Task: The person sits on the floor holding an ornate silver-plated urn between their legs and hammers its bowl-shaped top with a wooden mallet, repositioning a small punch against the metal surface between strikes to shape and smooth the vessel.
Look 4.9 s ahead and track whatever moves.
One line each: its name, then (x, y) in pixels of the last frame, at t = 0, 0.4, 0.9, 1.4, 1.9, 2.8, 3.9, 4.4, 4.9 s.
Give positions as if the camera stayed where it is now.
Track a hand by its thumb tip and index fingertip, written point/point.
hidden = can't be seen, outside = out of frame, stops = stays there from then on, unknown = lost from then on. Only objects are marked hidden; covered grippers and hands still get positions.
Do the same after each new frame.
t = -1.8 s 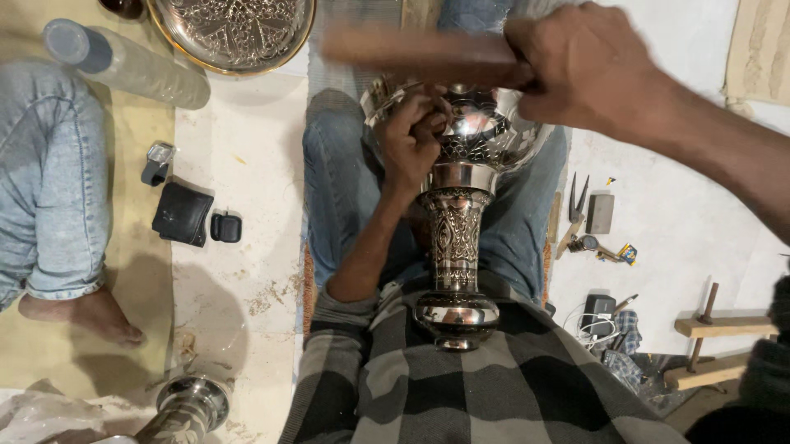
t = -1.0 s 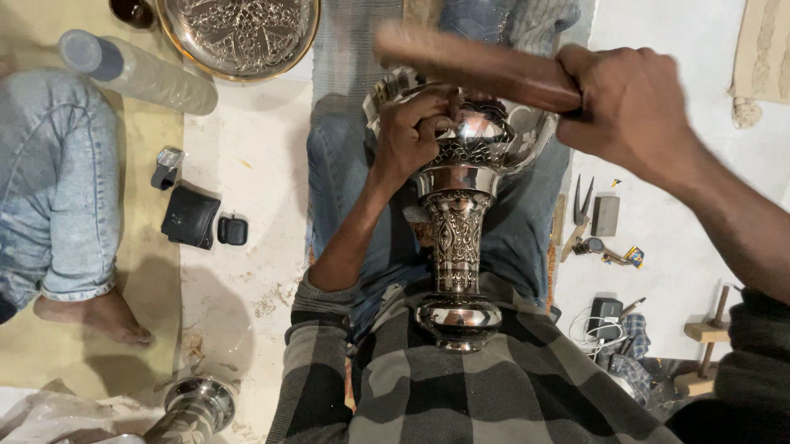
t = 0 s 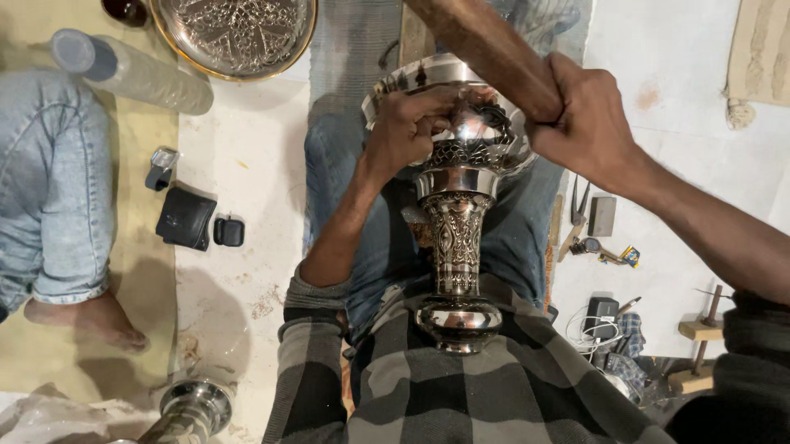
wooden mallet stick: (491, 52) (476, 47) (445, 86) (429, 88) (495, 100) (507, 155) (477, 111) (542, 207) (545, 111)
small metal punch: (462, 101) (446, 106) (450, 111) (453, 115) (456, 120) (468, 116) hidden (444, 98) (461, 104)
left hand: (423, 114)/(462, 93) (420, 125)/(449, 102) (418, 130)/(427, 118) (423, 128)/(436, 111) (426, 126)/(458, 113) (434, 115)/(467, 114) (413, 120)/(436, 117) (447, 113)/(454, 92) (430, 109)/(453, 90)
right hand: (545, 128)/(554, 94) (538, 117)/(545, 90) (496, 98)/(498, 63) (505, 111)/(505, 80) (544, 161)/(558, 136) (503, 217)/(515, 203) (539, 173)/(549, 143) (496, 245)/(507, 237) (517, 186)/(535, 173)

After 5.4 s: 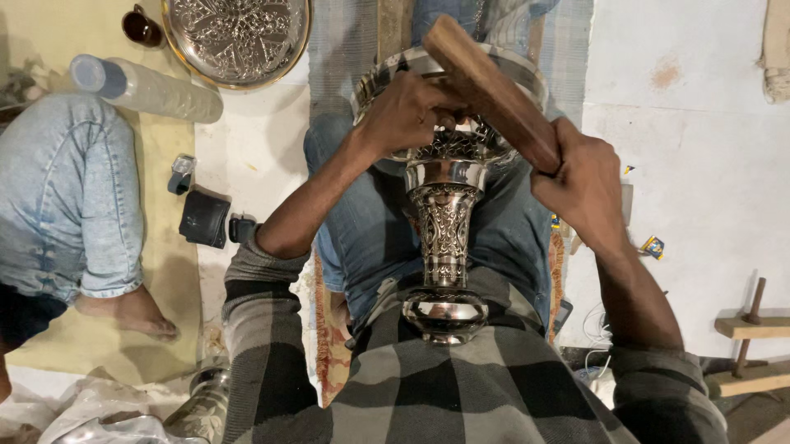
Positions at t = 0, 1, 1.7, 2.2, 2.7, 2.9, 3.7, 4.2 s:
wooden mallet stick: (499, 101) (527, 139) (534, 203) (518, 192) (517, 166) (537, 138) (563, 128) (527, 117)
small metal punch: (464, 105) (473, 124) (477, 142) (471, 109) (463, 86) (465, 94) (477, 107) (473, 112)
left hand: (444, 107)/(470, 105) (428, 123)/(474, 129) (447, 134)/(470, 144) (450, 104)/(480, 101) (434, 95)/(474, 74) (425, 91)/(471, 73) (460, 114)/(475, 105) (446, 109)/(474, 113)
right hand: (536, 170)/(552, 149) (508, 206)/(524, 192) (509, 224)/(525, 217) (496, 230)/(512, 226) (489, 216)/(505, 207) (501, 200)/(515, 189) (528, 185)/(543, 166) (529, 177)/(541, 160)

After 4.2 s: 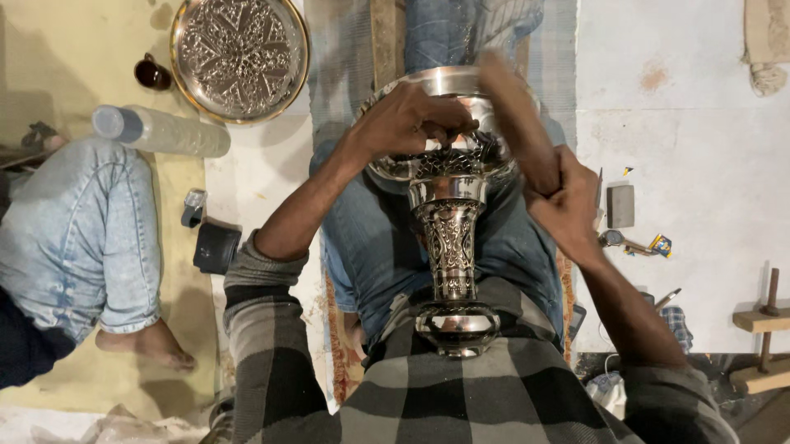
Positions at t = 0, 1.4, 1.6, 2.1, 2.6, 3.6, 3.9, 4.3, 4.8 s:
wooden mallet stick: (522, 128) (430, 59) (442, 61) (449, 112) (535, 150) (468, 89) (409, 46) (438, 55) (562, 130)
small metal punch: (469, 127) (430, 117) (434, 121) (420, 111) (405, 98) (408, 111) (407, 112) (429, 99) (485, 121)
left hand: (443, 126)/(471, 129) (410, 131)/(429, 108) (406, 135)/(429, 114) (410, 138)/(438, 124) (420, 116)/(411, 90) (421, 125)/(408, 101) (416, 130)/(406, 103) (431, 115)/(436, 94) (458, 123)/(495, 111)
right hand: (530, 185)/(540, 168) (499, 125)/(502, 95) (514, 131)/(518, 99) (516, 152)/(524, 119) (501, 209)/(515, 201) (508, 138)/(516, 107) (495, 81)/(489, 50) (496, 77)/(497, 50) (546, 201)/(559, 190)

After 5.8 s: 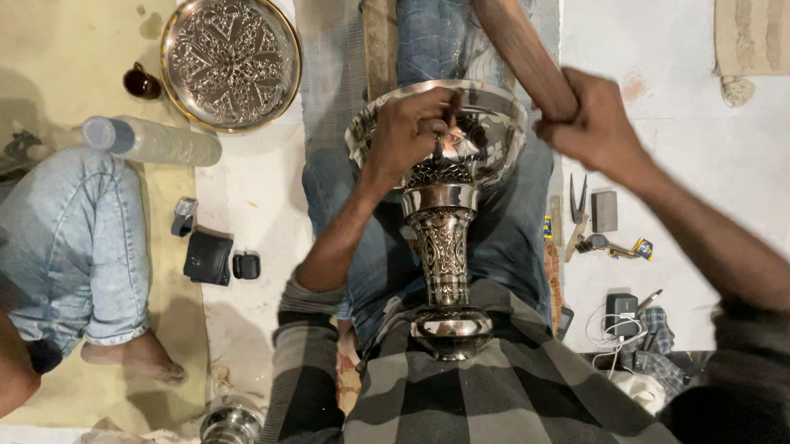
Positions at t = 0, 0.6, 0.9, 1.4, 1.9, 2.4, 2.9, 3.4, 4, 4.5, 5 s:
wooden mallet stick: (527, 59) (400, 57) (418, 70) (397, 54) (422, 82) (420, 58) (447, 104) (483, 85) (504, 111) (542, 159) (509, 199)
small metal punch: (453, 109) (404, 103) (415, 111) (412, 117) (423, 122) (428, 124) (435, 135) (441, 129) (452, 136) (465, 145) (420, 98)
left hand: (437, 116)/(458, 97) (421, 118)/(418, 99) (413, 126)/(419, 102) (411, 133)/(419, 109) (411, 137)/(422, 111) (407, 143)/(431, 117) (408, 137)/(435, 119) (411, 150)/(439, 118) (422, 140)/(454, 131) (439, 150)/(469, 145) (424, 115)/(430, 94)
right hand: (543, 129)/(559, 112) (479, 85)/(478, 56) (482, 101)/(474, 72) (465, 89)/(465, 62) (484, 108)/(480, 82) (492, 113)/(492, 85) (514, 142)/(517, 115) (525, 151)/(540, 130) (523, 181)/(527, 165) (516, 202)/(529, 191) (479, 242)/(492, 233)

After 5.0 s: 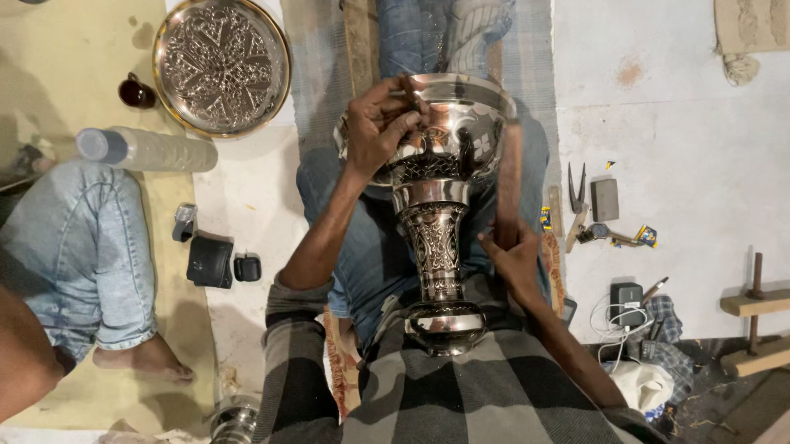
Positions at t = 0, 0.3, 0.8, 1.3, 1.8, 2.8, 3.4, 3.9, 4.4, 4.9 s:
wooden mallet stick: (509, 191) (500, 150) (505, 56) (451, 84) (460, 37) (369, 74) (460, 51) (443, 44) (429, 94) (432, 81)
small metal punch: (411, 94) (425, 103) (434, 106) (433, 120) (429, 114) (417, 123) (423, 115) (417, 119) (427, 126) (431, 123)
left hand: (416, 111)/(421, 89) (411, 115)/(431, 91) (423, 118)/(437, 91) (408, 122)/(436, 102) (405, 128)/(431, 96) (413, 143)/(411, 112) (421, 127)/(414, 110) (409, 129)/(415, 106) (409, 132)/(427, 116) (410, 135)/(427, 108)
right hand: (480, 236)/(492, 226) (488, 204)/(502, 191) (534, 128)/(538, 107) (522, 124)/(518, 97) (501, 101)/(509, 76) (447, 104)/(448, 67) (458, 115)/(470, 93) (496, 108)/(493, 76) (498, 125)/(496, 98) (503, 132)/(499, 103)

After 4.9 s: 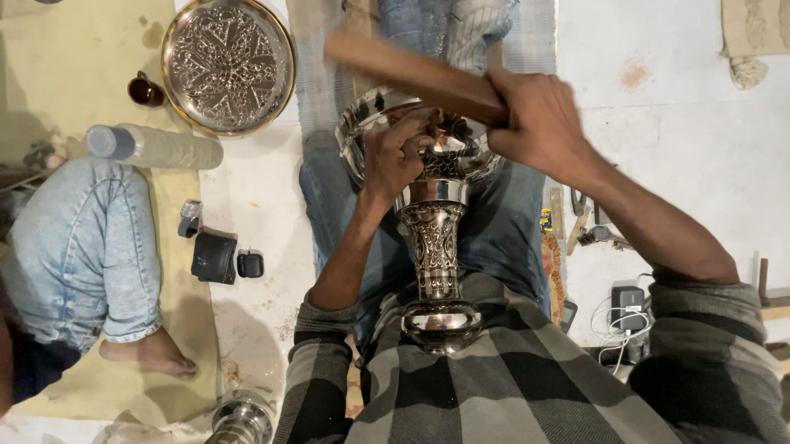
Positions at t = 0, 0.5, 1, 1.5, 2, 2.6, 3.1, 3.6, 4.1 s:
wooden mallet stick: (434, 81) (463, 78) (458, 121) (512, 136) (508, 178) (517, 202) (476, 119) (403, 112) (424, 116)
small metal punch: (433, 123) (441, 128) (453, 138) (465, 147) (466, 160) (467, 168) (432, 142) (412, 147) hidden
left hand: (412, 135)/(429, 108) (411, 146)/(438, 114) (414, 146)/(446, 129) (423, 155)/(457, 145) (437, 152)/(458, 162) (429, 147)/(469, 161) (408, 147)/(426, 133) (410, 150)/(414, 141) (414, 145)/(428, 135)
right hand: (504, 133)/(501, 104) (504, 145)/(520, 123) (516, 169)/(518, 143) (508, 179)/(519, 170) (491, 224)/(507, 220) (502, 224)/(520, 226) (536, 165)/(541, 138) (479, 136)/(469, 100) (504, 140)/(502, 117)

